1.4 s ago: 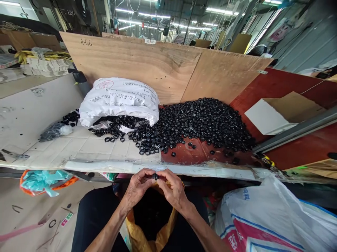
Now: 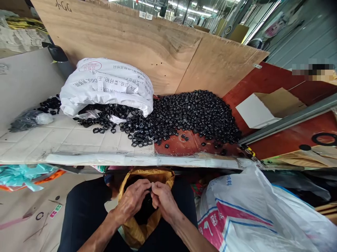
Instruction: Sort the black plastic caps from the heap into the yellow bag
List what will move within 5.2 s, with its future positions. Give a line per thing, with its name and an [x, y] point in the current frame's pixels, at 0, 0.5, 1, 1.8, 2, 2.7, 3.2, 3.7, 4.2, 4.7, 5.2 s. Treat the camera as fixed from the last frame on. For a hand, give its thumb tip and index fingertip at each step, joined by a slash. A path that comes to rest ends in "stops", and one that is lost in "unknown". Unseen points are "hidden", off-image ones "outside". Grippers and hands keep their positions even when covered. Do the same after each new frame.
left hand: [146, 190]/[153, 186] [146, 194]/[150, 187] [142, 148]/[142, 148] [145, 148]/[145, 143] [145, 149]/[145, 145] [149, 152]/[146, 145] [149, 151]/[146, 144] [148, 151]/[145, 146] [147, 150]/[144, 147] stops
right hand: [150, 184]/[153, 192] [152, 187]/[155, 192] [168, 148]/[166, 150] [152, 146]/[152, 144] [148, 147]/[147, 143] [149, 148]/[149, 144] [148, 150]/[148, 145] [146, 147]/[148, 150] [148, 150]/[146, 147] [147, 147]/[146, 144] [147, 148]/[148, 154]

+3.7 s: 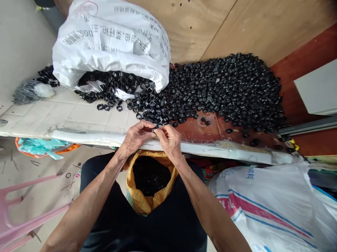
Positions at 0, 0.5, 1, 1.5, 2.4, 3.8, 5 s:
left hand: [158, 135]/[155, 129] [157, 134]/[153, 129] [157, 134]/[154, 130] [154, 133]/[151, 129] [153, 156]/[158, 154] [161, 134]/[161, 127] [162, 133]/[162, 129]
right hand: [156, 130]/[157, 134] [157, 133]/[156, 130] [156, 130]/[156, 126] [156, 132]/[158, 138] [157, 148]/[157, 151] [164, 130]/[163, 128] [165, 129]/[166, 137]

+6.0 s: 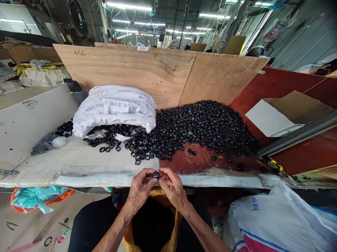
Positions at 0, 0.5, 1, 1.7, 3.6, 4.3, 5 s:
black plastic cap: [156, 175] [155, 191] hidden hidden hidden hidden hidden
black plastic cap: hidden hidden hidden hidden hidden [149, 159] [154, 168]
left hand: [156, 179]/[156, 173] [153, 191]/[156, 187] [147, 164]/[146, 159] [150, 166]/[149, 162] [149, 168]/[150, 167] [149, 164]/[149, 158] [153, 170]/[157, 167]
right hand: [161, 179]/[158, 177] [158, 183]/[162, 194] [170, 161]/[168, 159] [154, 165]/[155, 166] [151, 166]/[150, 169] [164, 161]/[163, 157] [174, 158]/[174, 155]

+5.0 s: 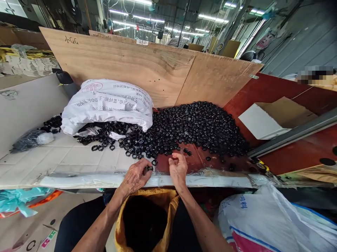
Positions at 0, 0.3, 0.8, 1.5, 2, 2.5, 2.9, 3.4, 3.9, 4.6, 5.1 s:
black plastic cap: [150, 168] [148, 164] [146, 160] [148, 161] [149, 164] [148, 161] [148, 162] [148, 171] [148, 183] hidden hidden
left hand: [149, 170]/[153, 167] [149, 167]/[152, 159] [147, 162]/[149, 158] [148, 163]/[147, 158] [149, 165]/[151, 162] [149, 164]/[149, 160] [149, 164]/[148, 160] [149, 174]/[148, 168] [147, 186]/[150, 179] [155, 171]/[151, 169] [151, 166]/[151, 162]
right hand: [170, 158]/[171, 154] [163, 159]/[164, 156] [161, 159]/[162, 155] [150, 163]/[150, 160] [151, 159]/[152, 167] [150, 161]/[150, 167] [150, 163]/[149, 163] [150, 173]/[149, 173] unknown

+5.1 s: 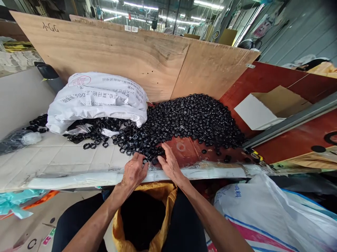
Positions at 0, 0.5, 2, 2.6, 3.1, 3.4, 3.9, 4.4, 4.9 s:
black plastic cap: [145, 161] [144, 162] [146, 161] [144, 162] [146, 161] [145, 163] [141, 181] [141, 190] hidden
left hand: [146, 162]/[146, 159] [145, 165]/[147, 160] [146, 165]/[145, 162] [146, 165]/[145, 161] [146, 165]/[145, 161] [146, 166]/[145, 163] [141, 186]/[140, 181] [138, 194]/[144, 187] [134, 157]/[135, 153]
right hand: [161, 157]/[161, 146] [155, 164]/[152, 162] [148, 162]/[147, 165] [147, 159]/[147, 151] [149, 160]/[149, 166] [147, 166]/[146, 164] [143, 182]/[143, 183] [142, 186]/[145, 192] [157, 166]/[154, 163]

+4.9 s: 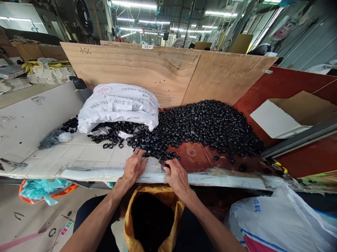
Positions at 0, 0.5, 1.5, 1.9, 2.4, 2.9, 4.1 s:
left hand: [146, 157]/[147, 153] [145, 162]/[146, 156] [148, 163]/[147, 160] stops
right hand: [168, 167]/[165, 165] [166, 166]/[164, 164] [152, 164]/[150, 158] [150, 163]/[150, 160] [148, 162]/[150, 166] [150, 163]/[149, 161] [149, 162]/[149, 161]

